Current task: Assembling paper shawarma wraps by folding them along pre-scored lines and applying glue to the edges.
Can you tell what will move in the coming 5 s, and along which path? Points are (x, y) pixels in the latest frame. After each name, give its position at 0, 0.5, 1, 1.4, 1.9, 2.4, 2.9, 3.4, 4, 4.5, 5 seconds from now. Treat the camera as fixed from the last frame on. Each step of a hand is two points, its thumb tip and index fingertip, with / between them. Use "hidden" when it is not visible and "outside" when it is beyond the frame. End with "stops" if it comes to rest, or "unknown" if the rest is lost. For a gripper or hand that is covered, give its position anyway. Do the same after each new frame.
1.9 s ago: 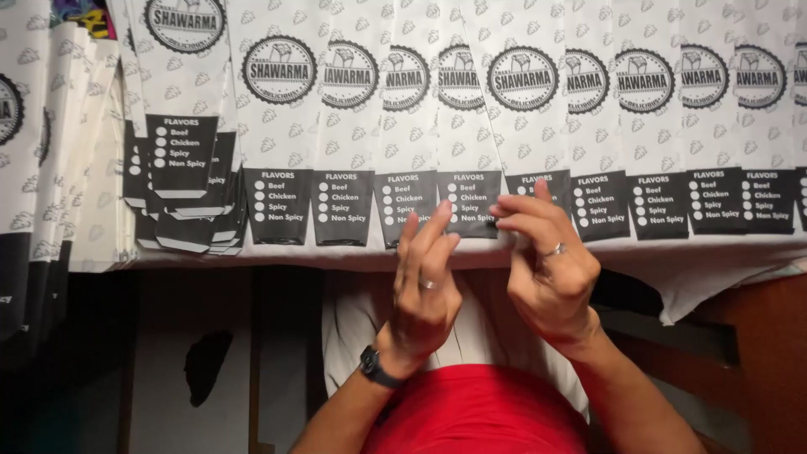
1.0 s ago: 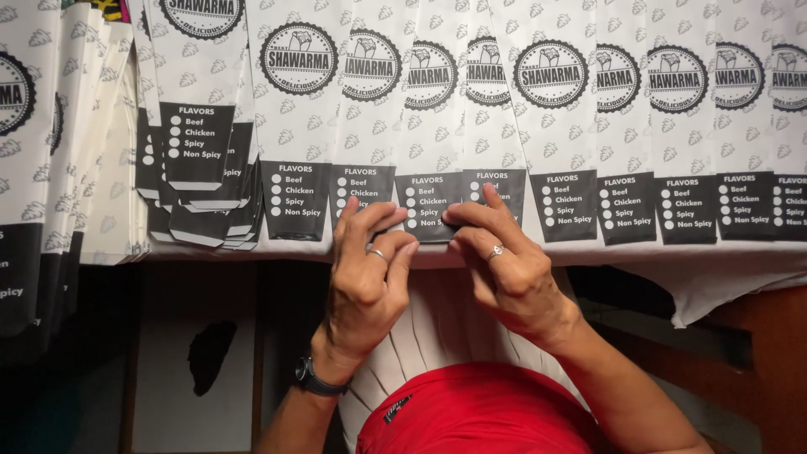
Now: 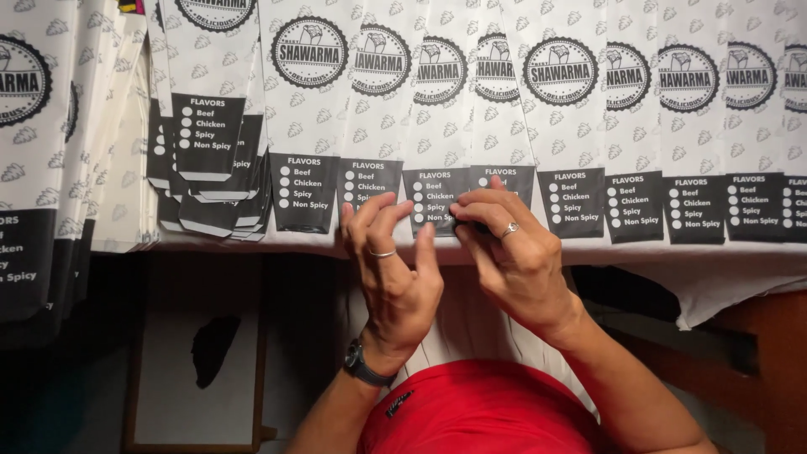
left hand: (428, 221)/(407, 205) (415, 235)/(428, 227) (354, 241)/(350, 222) (350, 242)/(352, 235) (352, 225)/(344, 235) (329, 224)/(336, 212) (325, 216)/(325, 212) (331, 228)/(345, 221) (275, 237)/(272, 221) (275, 224)/(273, 228) (273, 220)/(257, 215)
right hand: (457, 223)/(454, 212) (466, 221)/(455, 200) (387, 239)/(378, 224) (391, 236)/(384, 238) (379, 224)/(393, 234) (385, 229)/(385, 219) (386, 229)/(380, 213) (394, 221)/(372, 208) (315, 238)/(310, 228) (316, 225)/(321, 235) (309, 224)/(313, 214)

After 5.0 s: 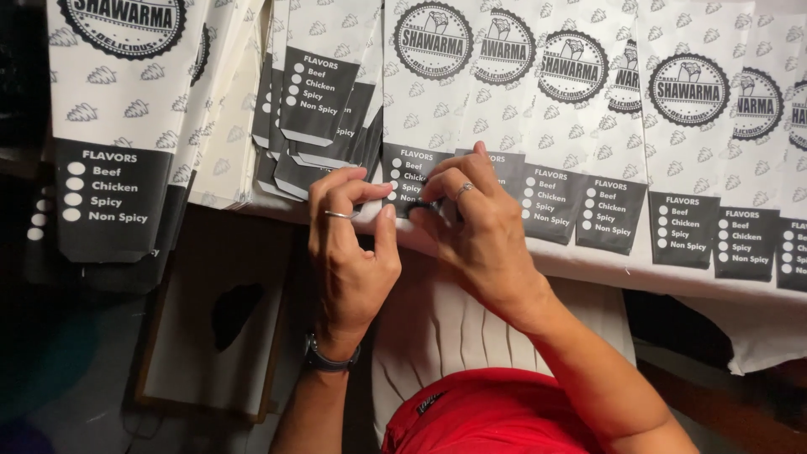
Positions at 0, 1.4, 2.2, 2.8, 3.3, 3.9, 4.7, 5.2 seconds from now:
dark round cloth pad: (235, 313) (235, 313) (235, 313) (235, 313) (235, 313) hidden hidden (478, 321)
left hand: (386, 202)/(377, 195) (432, 234)/(443, 219) (586, 324)/(596, 317) (532, 292)/(522, 292) (474, 274)/(472, 264) (241, 310)/(207, 318) unknown
right hand: (416, 211)/(430, 202) (552, 261)/(563, 231) (695, 332)/(695, 318) (625, 279)/(652, 254) (623, 255)/(655, 210) (643, 309)/(654, 292) (605, 334)/(611, 310) (494, 350)/(505, 342)

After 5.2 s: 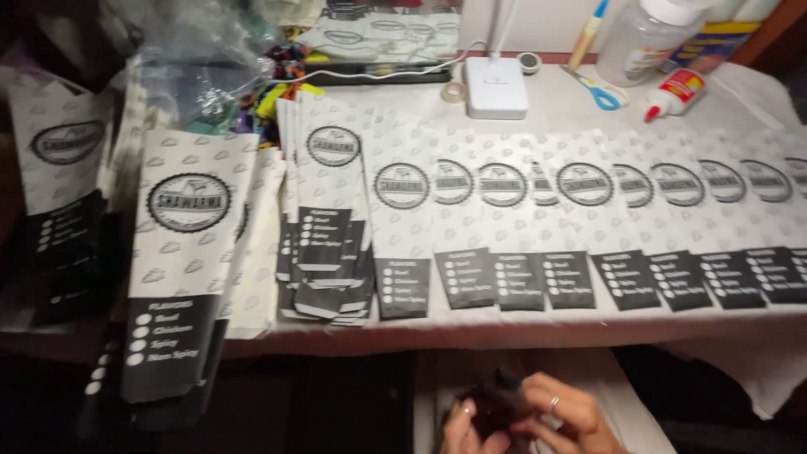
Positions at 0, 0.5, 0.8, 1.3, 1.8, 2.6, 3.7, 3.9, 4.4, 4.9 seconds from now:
dark round cloth pad: (496, 410) (586, 419) (592, 445) (607, 420) (604, 410) (593, 424) (593, 424) (591, 425) (625, 410) (603, 394)
paper shawarma wrapper: (403, 217) (403, 217) (403, 217) (403, 217) (403, 217) (403, 217) (506, 197) (523, 196) (491, 220) (460, 225)
left hand: (500, 431)/(471, 402) (567, 388)/(561, 397) (587, 404)/(577, 413) (575, 406)/(577, 386) (599, 408)/(592, 405) (614, 408)/(608, 415) (555, 208)/(503, 169) (555, 231)/(528, 210) (488, 246)/(470, 237) (441, 264)/(443, 266)
right hand: (517, 425)/(524, 413) (589, 372)/(622, 393) (631, 409)/(640, 417) (692, 392)/(688, 384) (631, 414)/(632, 415) (694, 397)/(695, 398) (755, 281)/(766, 259) (680, 432)/(626, 393) (684, 392)/(662, 381) (669, 374)/(670, 368)

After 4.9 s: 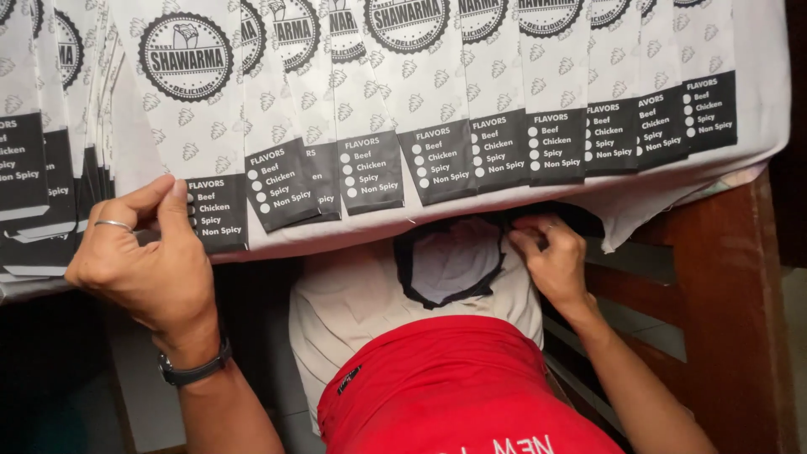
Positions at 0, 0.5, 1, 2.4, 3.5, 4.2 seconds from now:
bunch of shawarma wrappers: hidden hidden hidden (416, 66) (414, 60) (318, 78)
left hand: (173, 180)/(165, 187) (167, 167)/(157, 245) (179, 170)/(129, 141) (369, 61)/(289, 19) (375, 39)/(376, 15) (310, 60)/(335, 8)
right hand: (515, 235)/(519, 228) (500, 252)/(491, 249) (522, 257)/(522, 245) (466, 42)/outside (526, 57)/outside (471, 238)/(467, 235)

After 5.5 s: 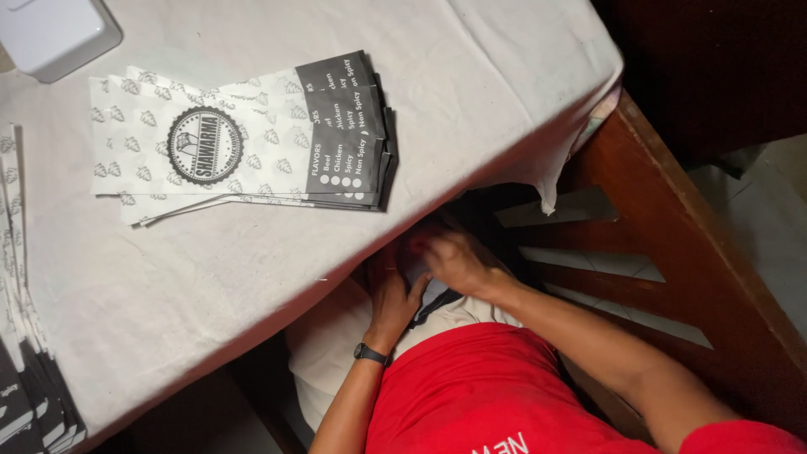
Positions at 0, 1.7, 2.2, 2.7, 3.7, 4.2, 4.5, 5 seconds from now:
dark round cloth pad: (426, 275) (433, 269) (440, 266) (432, 272) (400, 287) stops
bunch of shawarma wrappers: (242, 144) (242, 144) (242, 144) (242, 144) (174, 109) (177, 204) (182, 182) (202, 166)
left hand: (433, 261)/(405, 258) (423, 259)/(426, 236) (424, 241)/(429, 225) (431, 241)/(428, 235) (227, 212)/(232, 184) (200, 215)/(176, 215) (209, 209)/(197, 209) (224, 166)/(228, 151)

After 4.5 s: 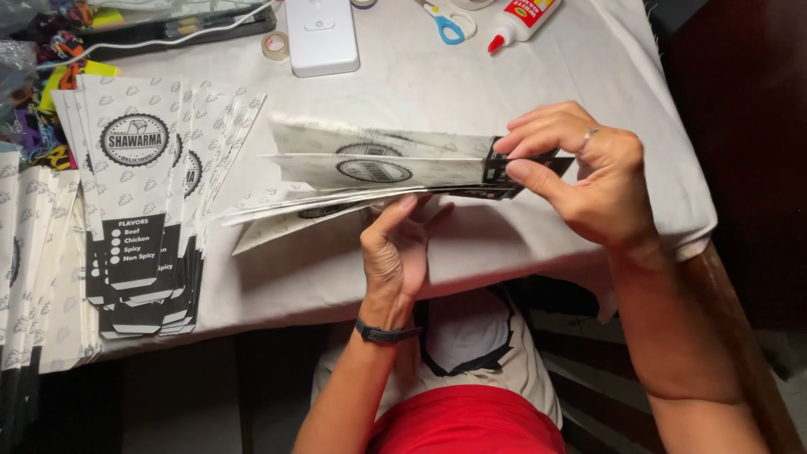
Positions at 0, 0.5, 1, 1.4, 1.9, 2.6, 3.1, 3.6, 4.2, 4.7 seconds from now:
bunch of shawarma wrappers: (393, 177) (392, 172) (399, 201) (389, 208) (415, 217) (426, 211) (422, 236) (415, 234) (415, 235) (407, 239)
left hand: (414, 202)/(409, 198) (425, 177)/(431, 169) (373, 219)/(350, 193) (396, 212)/(361, 181) (409, 236)/(355, 193) (382, 246)/(332, 190) (387, 245)/(337, 191) (368, 240)/(321, 191) (365, 248)/(350, 212) (358, 256)/(326, 193)
right hand: (506, 162)/(515, 162) (482, 220)/(557, 130) (499, 213)/(520, 162) (471, 228)/(500, 168) (483, 212)/(496, 189) (602, 170)/(619, 164) (578, 198)/(593, 187) (564, 192)/(565, 170) (578, 197)/(573, 163) (574, 208)/(556, 197)

